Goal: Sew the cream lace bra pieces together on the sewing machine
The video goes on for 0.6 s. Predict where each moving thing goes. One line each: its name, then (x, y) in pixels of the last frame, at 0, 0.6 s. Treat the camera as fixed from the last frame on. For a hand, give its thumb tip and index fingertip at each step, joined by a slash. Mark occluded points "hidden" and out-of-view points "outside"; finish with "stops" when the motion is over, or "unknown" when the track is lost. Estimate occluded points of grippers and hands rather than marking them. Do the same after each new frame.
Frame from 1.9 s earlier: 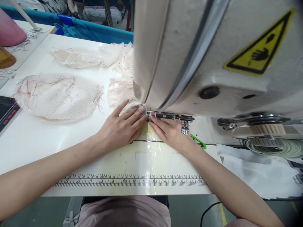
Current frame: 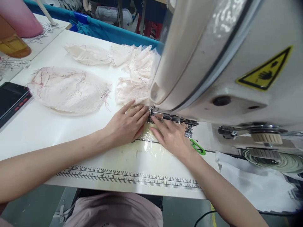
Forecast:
green thread snips: (196, 147) (189, 143)
left hand: (145, 124)/(148, 115) (136, 108)/(143, 106)
right hand: (152, 128)/(153, 117) (190, 142)/(187, 132)

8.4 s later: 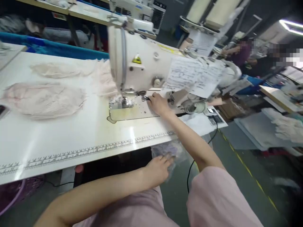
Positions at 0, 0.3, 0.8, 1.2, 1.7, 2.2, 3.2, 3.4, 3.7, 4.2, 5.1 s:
green thread snips: (148, 99) (150, 101) hidden hidden hidden hidden (155, 100) stops
cream lace bra piece: (44, 100) (44, 100) (45, 95) (50, 94) (78, 107) (106, 121) (120, 111) (120, 112) (121, 111) (119, 110) (121, 104)
left hand: (164, 174)/(166, 173) (148, 160)/(156, 154) (67, 105)/(70, 110) (77, 107)/(76, 107) unknown
right hand: (150, 101)/(150, 100) (151, 105)/(148, 104) (148, 101)/(148, 103) (143, 103)/(142, 102) (142, 104)/(140, 104) (140, 101)/(142, 105) (135, 108)/(127, 105) (135, 109)/(127, 104) (135, 108)/(127, 105) (134, 107)/(128, 104) (132, 114)/(130, 114)

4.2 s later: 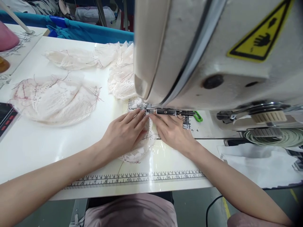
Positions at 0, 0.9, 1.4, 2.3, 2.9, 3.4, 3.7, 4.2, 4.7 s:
cream lace bra piece: (138, 132) (143, 129) (140, 122) (140, 120) (132, 118) (130, 115) (131, 115) stops
left hand: (147, 130)/(149, 117) (146, 150)/(144, 135) (143, 134)/(142, 136) (144, 135)/(149, 130) (140, 133)/(145, 129) (134, 126)/(139, 125) (135, 126)/(142, 122) (139, 130)/(147, 119) (142, 130)/(148, 119)
right hand: (160, 122)/(152, 116) (156, 136)/(153, 135) (156, 133)/(151, 135) (158, 131)/(150, 131) (153, 133)/(145, 131) (150, 129)/(142, 128) (153, 128)/(145, 127) (157, 124)/(148, 124) (155, 123)/(149, 120)

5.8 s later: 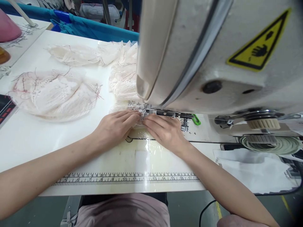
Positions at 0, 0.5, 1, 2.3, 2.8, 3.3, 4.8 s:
left hand: (130, 120)/(140, 120) (136, 125)/(144, 121) (135, 127)/(144, 119) (141, 127)/(146, 117) (139, 129)/(145, 120) (138, 126)/(143, 117) (140, 126)/(145, 117)
right hand: (150, 124)/(145, 123) (149, 125)/(143, 128) (149, 125)/(144, 129) (156, 123)/(150, 120) (157, 123)/(149, 120) (149, 124)/(145, 125) (154, 122)/(145, 117)

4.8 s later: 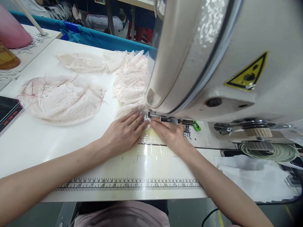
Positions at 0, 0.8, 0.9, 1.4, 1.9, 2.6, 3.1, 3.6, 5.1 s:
cream lace bra piece: (134, 115) (133, 115) (133, 114) (133, 112) (132, 110) (133, 106) (133, 109) stops
cream lace bra piece: (62, 100) (62, 100) (62, 100) (62, 100) (62, 100) (62, 100) (68, 99) (144, 154) (145, 133)
left hand: (143, 131)/(148, 122) (141, 131)/(149, 124) (142, 132)/(149, 123) (144, 131)/(147, 122) (144, 130)/(145, 120) (140, 126)/(143, 114) (60, 92)/(59, 94) (146, 173)/(148, 155) (148, 132)/(151, 122)
right hand: (156, 127)/(148, 122) (154, 129)/(150, 122) (153, 130)/(151, 124) (149, 132)/(148, 124) (148, 131)/(148, 121) (158, 126)/(156, 122) (158, 124)/(158, 122) (161, 132)/(152, 130) (158, 127)/(151, 123)

